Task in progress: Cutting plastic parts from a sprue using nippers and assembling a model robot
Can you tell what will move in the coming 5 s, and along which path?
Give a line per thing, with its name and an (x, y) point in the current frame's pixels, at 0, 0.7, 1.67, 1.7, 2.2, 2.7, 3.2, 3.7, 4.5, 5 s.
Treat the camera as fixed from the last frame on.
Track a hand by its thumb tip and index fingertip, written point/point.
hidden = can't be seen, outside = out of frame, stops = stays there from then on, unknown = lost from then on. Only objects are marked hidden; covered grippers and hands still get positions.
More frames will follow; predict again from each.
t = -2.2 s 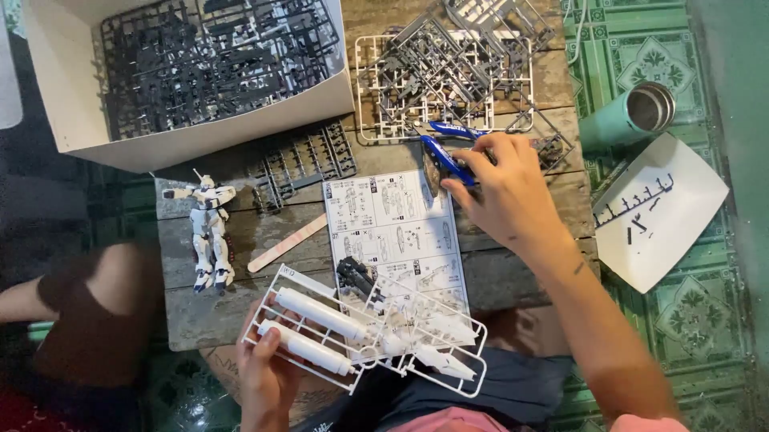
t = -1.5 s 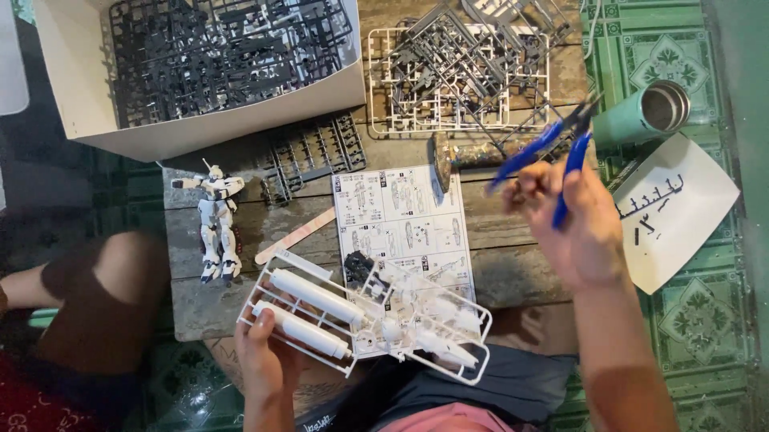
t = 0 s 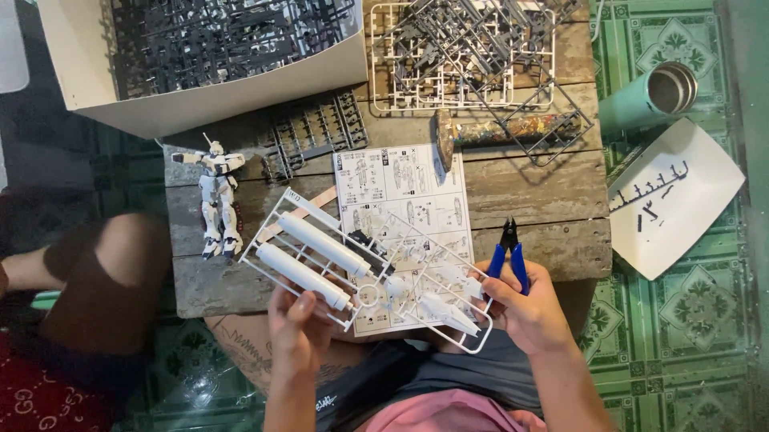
blue-handled nippers: (508, 254) (481, 271) (455, 297) (455, 297) (446, 294) (451, 289) (450, 316) (444, 308) (444, 307) (424, 294)
white sprue with two large cylinders: (364, 276) (345, 257) (314, 241) (314, 241) (318, 240) (320, 235) (282, 232) (279, 229) (282, 230) (299, 223)
small white armor part: (451, 314) (419, 319) (395, 327) (395, 327) hidden hidden hidden hidden hidden hidden
left hand: (313, 295)/(307, 276) (397, 294)/(380, 258) (399, 287)/(384, 275) (398, 287)/(384, 275) (398, 289)/(382, 277) (402, 281)/(378, 265) (376, 271)/(349, 257) (377, 269)/(345, 255) (374, 261)/(357, 251) (383, 260)/(371, 254)
right hand: (484, 281)/(520, 293) (457, 294)/(490, 308) (455, 307)/(456, 325) (455, 306)/(458, 325) (449, 307)/(446, 327) (446, 298)/(457, 318) (452, 325)/(445, 344) (445, 316)/(456, 342) (444, 319)/(443, 338) (425, 304)/(439, 325)

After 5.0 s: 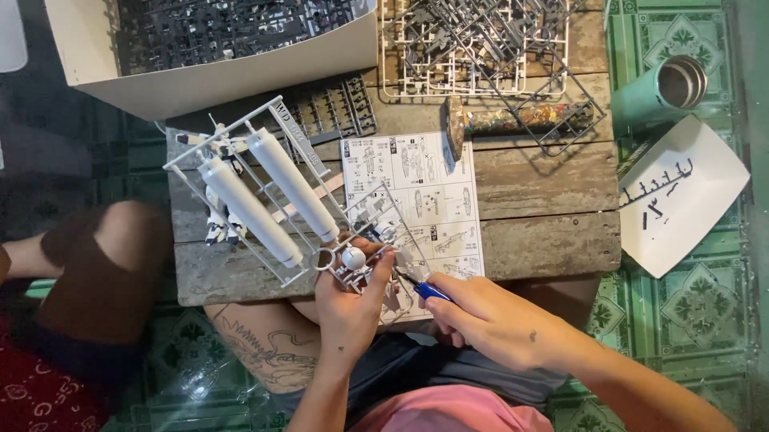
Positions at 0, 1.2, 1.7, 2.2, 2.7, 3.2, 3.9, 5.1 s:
blue-handled nippers: (427, 290) (431, 283) (426, 279) (432, 299) (432, 298) (440, 314) (430, 328) (503, 305)
white sprue with two large cylinders: (300, 216) (327, 198) (330, 197) (311, 194) (313, 197) (283, 209) (264, 255) (294, 260)
small white armor part: hidden (392, 284) (391, 284) (385, 286) (390, 285) (385, 279) (386, 260) (403, 277)
left hand: (385, 255)/(373, 249) (373, 246)/(379, 223) (375, 251)/(382, 225) (363, 249)/(367, 225) (370, 253)/(373, 229) (369, 254)/(353, 230) (354, 261)/(325, 248) (358, 270)/(349, 250)
right hand: (427, 300)/(441, 321) (431, 291)/(437, 315) (428, 286)/(440, 308) (433, 309)/(439, 332) (436, 306)/(448, 331) (444, 317)/(423, 329) (443, 312)/(411, 341) (461, 308)/(460, 294)

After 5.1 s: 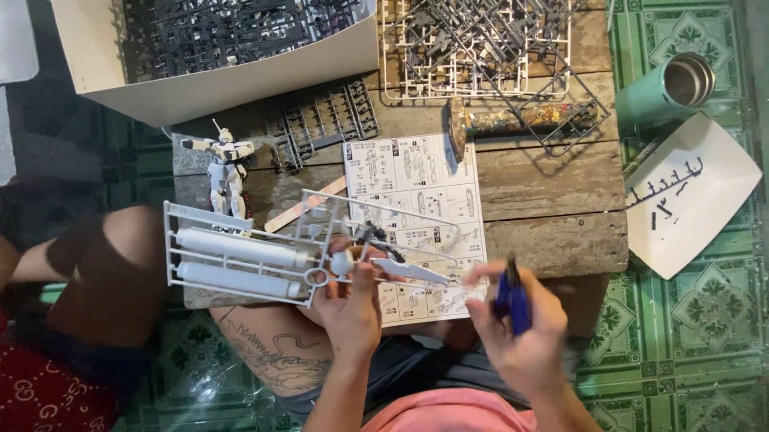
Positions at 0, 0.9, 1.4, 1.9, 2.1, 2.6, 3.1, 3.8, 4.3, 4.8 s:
blue-handled nippers: (513, 298) (460, 357) (465, 300) (510, 282) (487, 274) (474, 272) (510, 221) stops
white sprue with two large cylinders: (303, 254) (329, 251) (293, 294) (229, 258) (222, 231) (189, 189) (197, 174) (369, 108) (478, 155) (525, 105)
small white armor part: (411, 271) (434, 292) (417, 316) (466, 261) (448, 261) (440, 262) (446, 258) stops
left hand: (366, 264)/(357, 245) (405, 278)/(384, 238) (325, 296)/(343, 284) (326, 280)/(318, 261) (316, 260)/(297, 232) (289, 231)/(277, 215) (307, 210)/(290, 191) (416, 182)/(415, 148) (510, 198)/(502, 177) (393, 167)/(413, 136)
right hand: (470, 301)/(469, 287) (447, 324)/(452, 313) (438, 331)/(438, 314) (479, 288)/(487, 264) (471, 279)/(472, 252) (466, 280)/(466, 251) (502, 243)/(509, 195) (509, 222)/(512, 194) (541, 195)/(534, 169) (601, 140)/(606, 105)

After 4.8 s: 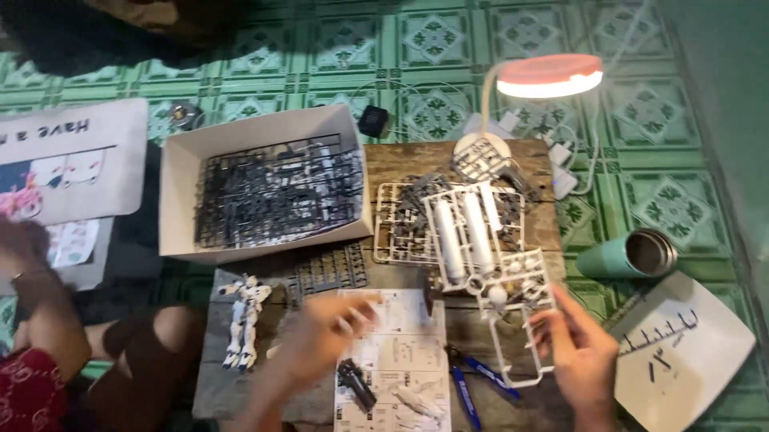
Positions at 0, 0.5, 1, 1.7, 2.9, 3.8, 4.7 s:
white sprue with two large cylinders: (487, 276) (465, 238) stops
large dark gray sprue: (280, 192) (290, 192) (268, 180) (281, 257) (415, 329) (485, 324) (488, 304)
sparse dark gray sprue: hidden hidden hidden hidden (244, 204) (244, 204) (255, 180)
left hand: (368, 327)/(386, 304) (223, 186)/(223, 163) (197, 154)/(170, 124) (177, 253)/(183, 232) (318, 315)/(311, 286) (239, 201)/(246, 168) (221, 195)/(223, 177)
right hand: (548, 316)/(552, 285) (512, 265)/(519, 229) (514, 278)/(516, 254) (471, 334)/(468, 307) (546, 349)/(558, 313) (582, 352)/(584, 330) (589, 323)/(595, 306)

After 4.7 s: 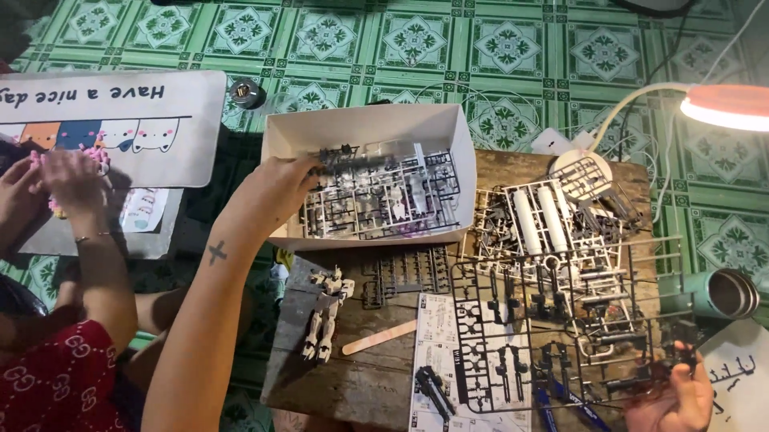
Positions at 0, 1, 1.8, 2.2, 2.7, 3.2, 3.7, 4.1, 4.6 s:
large dark gray sprue: (571, 330) (399, 192) (376, 194) stops
sparse dark gray sprue: (361, 174) (364, 319) outside (678, 425) outside outside outside outside outside
sparse dark gray sprue: (361, 174) (360, 331) (438, 406) (382, 340) (326, 228) (395, 255) stops
left hand: (314, 184)/(316, 165) (303, 348)/(312, 336) (384, 390)/(400, 398) (258, 223)/(260, 208) (277, 148)/(273, 134) (290, 180)/(282, 166) (413, 284)/(403, 254) (423, 334)/(423, 303) (418, 339)/(421, 321)
right hand: (677, 364)/(678, 345) (486, 239)/(511, 245) outside/(558, 393) outside outside outside outside outside outside

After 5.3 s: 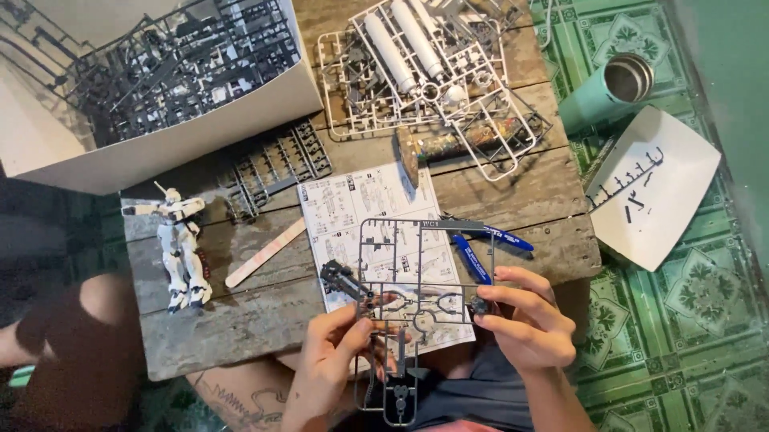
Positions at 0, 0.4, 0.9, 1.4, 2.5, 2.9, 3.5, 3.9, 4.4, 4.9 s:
blue-handled nippers: (481, 244) (481, 244) (476, 250) (507, 266) (439, 381) (433, 376) (431, 369) (428, 388) stops
sparse dark gray sprue: (415, 306) (406, 302) (388, 295) (378, 285) (401, 252) (409, 258) (407, 263) (359, 251) (316, 250) (306, 271)
left hand: (371, 318)/(392, 312) (362, 323)/(384, 298) (355, 327)/(372, 300) (316, 318)/(328, 274) (393, 322)/(340, 266) (393, 322)/(347, 272) (393, 330)/(357, 294) (374, 319)/(311, 282) (370, 323)/(286, 307) (370, 318)/(296, 322)
right hand: (485, 311)/(477, 316) (496, 291)/(501, 277) (475, 268)/(480, 242) (504, 284)/(516, 237) (446, 376)/(416, 378) (444, 373)/(409, 373) (432, 359)/(426, 384) (438, 384)/(404, 389) (435, 366)/(403, 389) (438, 364)/(401, 389)

